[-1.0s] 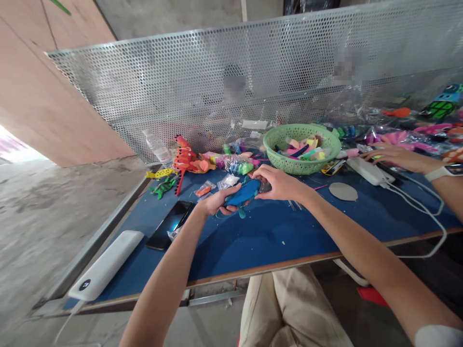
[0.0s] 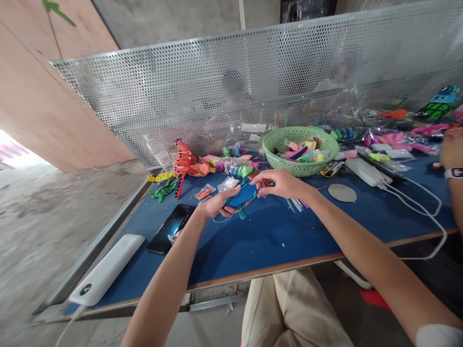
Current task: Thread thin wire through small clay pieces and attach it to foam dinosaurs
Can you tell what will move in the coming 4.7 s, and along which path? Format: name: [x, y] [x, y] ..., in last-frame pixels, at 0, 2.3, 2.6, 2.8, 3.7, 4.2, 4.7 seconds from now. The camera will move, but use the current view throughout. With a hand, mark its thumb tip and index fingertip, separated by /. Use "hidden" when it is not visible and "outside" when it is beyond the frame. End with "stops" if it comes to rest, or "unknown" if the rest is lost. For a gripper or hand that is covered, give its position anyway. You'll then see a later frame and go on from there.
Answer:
blue and teal dinosaur figure: [242, 196] [241, 197] [242, 199] [243, 202] [255, 186] stops
thin teal wire-like strand: [220, 221] [215, 225] [217, 227] [217, 227] [246, 183] stops
left hand: [241, 187]/[243, 205] [239, 190]/[243, 208] [242, 195]/[248, 200] [245, 197]/[252, 200] [236, 185]/[240, 185] [238, 187]/[237, 190] [237, 193]/[237, 190]
right hand: [258, 196]/[252, 187] [257, 187]/[248, 183] [254, 188]/[246, 183] [251, 194]/[243, 187] [263, 179]/[258, 176] [261, 182]/[256, 179] [262, 180]/[259, 180]

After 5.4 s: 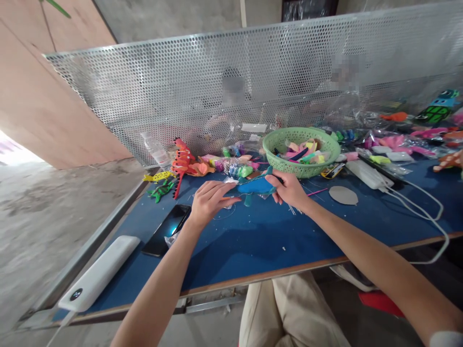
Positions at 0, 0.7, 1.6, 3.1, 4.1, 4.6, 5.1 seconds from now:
blue and teal dinosaur figure: [255, 187] [254, 188] [256, 193] [251, 194] [245, 191] [248, 181] [249, 181]
thin teal wire-like strand: [246, 182] [247, 183] [249, 189] [230, 230] [234, 221] [240, 222] [246, 222]
left hand: [237, 202]/[235, 188] [238, 200]/[237, 186] [247, 197]/[250, 200] [249, 205]/[249, 209] [251, 200]/[247, 197] [255, 201]/[246, 182] [253, 207]/[244, 177]
right hand: [267, 178]/[265, 182] [265, 180]/[262, 182] [264, 184]/[257, 180] [266, 198]/[261, 192] [271, 182]/[264, 173] [254, 191]/[249, 173] [260, 188]/[253, 169]

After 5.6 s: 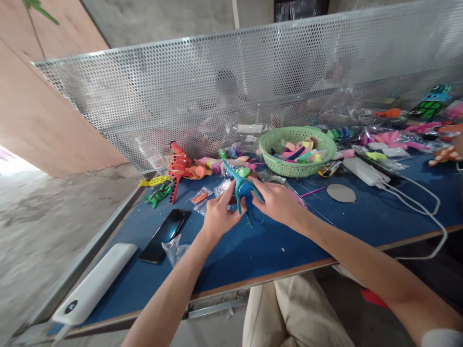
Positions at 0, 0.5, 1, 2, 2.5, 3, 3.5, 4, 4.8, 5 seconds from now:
blue and teal dinosaur figure: [243, 188] [244, 187] [245, 189] [244, 189] [223, 185] [223, 190] [224, 195] [227, 196] [224, 195] [223, 196]
thin teal wire-like strand: [250, 226] [253, 226] [255, 231] [254, 228] [245, 193] [241, 201] [240, 201] [245, 204] [242, 201] [242, 201]
left hand: [242, 199]/[239, 180] [240, 195]/[234, 176] [243, 198]/[240, 184] [244, 202]/[242, 195] [228, 187]/[226, 187] [225, 185]/[234, 187] [227, 188]/[238, 187] [234, 191]/[242, 190] [229, 188]/[235, 190] [230, 188]/[235, 190]
right hand: [254, 194]/[249, 179] [253, 193]/[258, 196] [252, 196]/[257, 197] [251, 197]/[251, 196] [250, 198]/[246, 179] [251, 200]/[244, 185] [249, 200]/[242, 192] [252, 195]/[252, 197] [251, 205]/[243, 191] [252, 202]/[242, 193]

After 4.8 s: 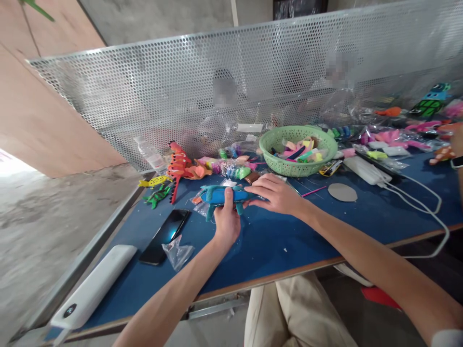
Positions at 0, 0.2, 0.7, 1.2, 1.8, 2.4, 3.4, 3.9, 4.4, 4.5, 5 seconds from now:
blue and teal dinosaur figure: [225, 196] [224, 196] [222, 195] [220, 195] [221, 196] [219, 195] [223, 185] [211, 175] [207, 175] [209, 176] [210, 180]
thin teal wire-like strand: [243, 201] [243, 201] [247, 195] [249, 194] [249, 195] [252, 192] [251, 192] [260, 176] [268, 170] [264, 173] [254, 195]
left hand: [230, 188]/[236, 190] [232, 188]/[236, 190] [227, 187]/[233, 190] [223, 186]/[231, 188] [223, 187]/[233, 189] [234, 189]/[234, 189] [236, 191]/[233, 188] [228, 186]/[224, 182] [215, 182]/[201, 176] [213, 181]/[197, 172] [254, 208]/[254, 192]
right hand: [253, 205]/[245, 191] [253, 202]/[243, 194] [256, 198]/[250, 190] [256, 197]/[254, 190] [258, 197]/[254, 190] [259, 193]/[258, 189] [256, 197]/[254, 189] [267, 182]/[262, 175] [275, 167]/[271, 173] [274, 170]/[268, 175] [260, 195]/[258, 198]

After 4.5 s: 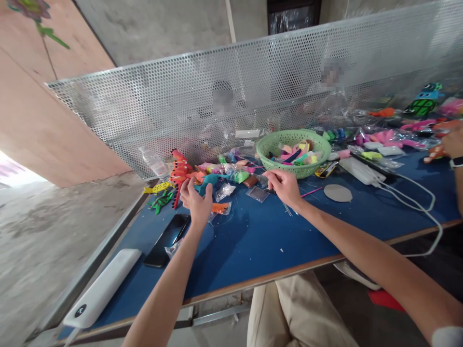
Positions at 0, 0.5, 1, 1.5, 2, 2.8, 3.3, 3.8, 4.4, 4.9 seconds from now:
thin teal wire-like strand: [259, 176] [251, 198] [256, 201] [252, 207] [245, 218] [250, 202] stops
left hand: [212, 186]/[197, 178] [251, 211]/[251, 195] [253, 215]/[256, 204] [250, 209]/[251, 208] [253, 210]/[253, 215] [252, 206]/[253, 203] [247, 204]/[249, 212] [248, 208]/[244, 214] stops
right hand: [267, 173]/[263, 178] [256, 198]/[254, 201] [262, 201]/[262, 206] [260, 198]/[254, 198] [255, 202]/[255, 204] [257, 192]/[257, 194] [256, 195]/[258, 199] [256, 197]/[264, 201] [259, 201]/[250, 197] [259, 200]/[252, 199]

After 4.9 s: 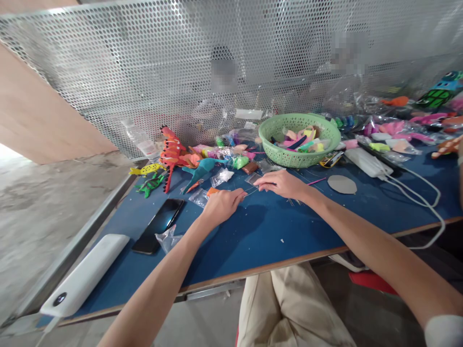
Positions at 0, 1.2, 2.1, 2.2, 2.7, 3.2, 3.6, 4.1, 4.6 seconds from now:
thin teal wire-like strand: [251, 192] [252, 190] [248, 191] [247, 188] [242, 180] [240, 181] [240, 182] stops
left hand: [244, 195]/[241, 202] [245, 193]/[246, 200] [246, 191]/[247, 198] [243, 187]/[244, 194] [226, 176]/[231, 173] [226, 174]/[229, 177] [231, 178]/[231, 178] [236, 182]/[236, 180] [235, 180]/[238, 180]
right hand: [261, 188]/[252, 187] [261, 188]/[254, 186] [253, 195]/[245, 188] [254, 192]/[247, 186] [252, 190]/[249, 188] [249, 192]/[249, 184] [250, 193]/[248, 185] [256, 192]/[253, 185] [254, 193]/[247, 178]

